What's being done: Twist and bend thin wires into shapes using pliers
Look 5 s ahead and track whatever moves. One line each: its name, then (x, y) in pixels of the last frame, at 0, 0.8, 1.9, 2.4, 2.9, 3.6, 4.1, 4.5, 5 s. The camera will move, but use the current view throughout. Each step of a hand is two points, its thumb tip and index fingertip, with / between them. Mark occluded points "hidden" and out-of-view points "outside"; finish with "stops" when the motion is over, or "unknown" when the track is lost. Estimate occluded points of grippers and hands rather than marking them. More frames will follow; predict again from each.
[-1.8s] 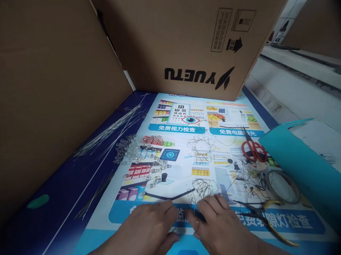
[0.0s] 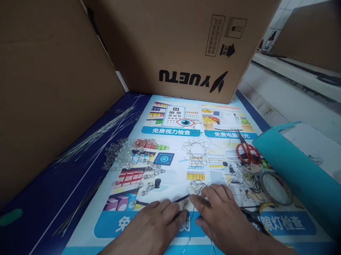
left hand: (173, 225)/(189, 214) (167, 211)/(183, 201) (164, 216)/(186, 206) (166, 218)/(183, 211) (186, 223)/(201, 211) (180, 218)/(194, 210) (174, 216)/(190, 212) (181, 217)/(195, 210) (196, 231)/(204, 211)
right hand: (196, 221)/(192, 199) (199, 210)/(194, 193) (220, 205)/(210, 199) (213, 217)/(205, 211) (214, 212)/(207, 209) (216, 209)/(206, 203) (214, 210)/(207, 206) (212, 214)/(207, 210) (212, 208)/(204, 199)

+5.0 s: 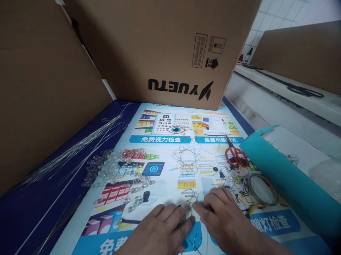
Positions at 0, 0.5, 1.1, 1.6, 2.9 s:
left hand: (187, 244)/(195, 220) (181, 238)/(188, 219) (176, 232)/(186, 220) (176, 232)/(185, 219) (157, 240)/(160, 251)
right hand: (203, 216)/(195, 208) (204, 215)/(197, 209) (203, 218)/(199, 215) (201, 220)/(196, 210) (209, 207)/(198, 200)

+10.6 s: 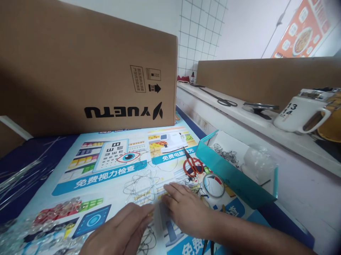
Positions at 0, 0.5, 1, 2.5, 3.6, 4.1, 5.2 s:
yellow-handled needle-nose pliers: (209, 244) (209, 244) (202, 224) (138, 245) (153, 210) (157, 214) (154, 215)
short thin wire piece: hidden hidden (133, 225) (129, 232) (137, 196) (142, 209) (142, 211)
right hand: (171, 210)/(163, 200) (189, 187)/(186, 187) (213, 220)/(216, 228) (186, 206)/(179, 212) (171, 215)/(168, 200) (172, 216)/(171, 206) (170, 214)/(170, 200)

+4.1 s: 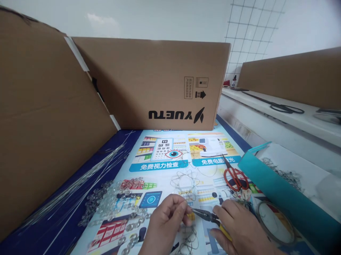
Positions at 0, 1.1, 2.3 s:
left hand: (187, 200)/(187, 208) (190, 206)/(189, 214) (189, 207)/(188, 216)
right hand: (216, 228)/(215, 216) (215, 225)/(214, 209) (214, 223)/(215, 212)

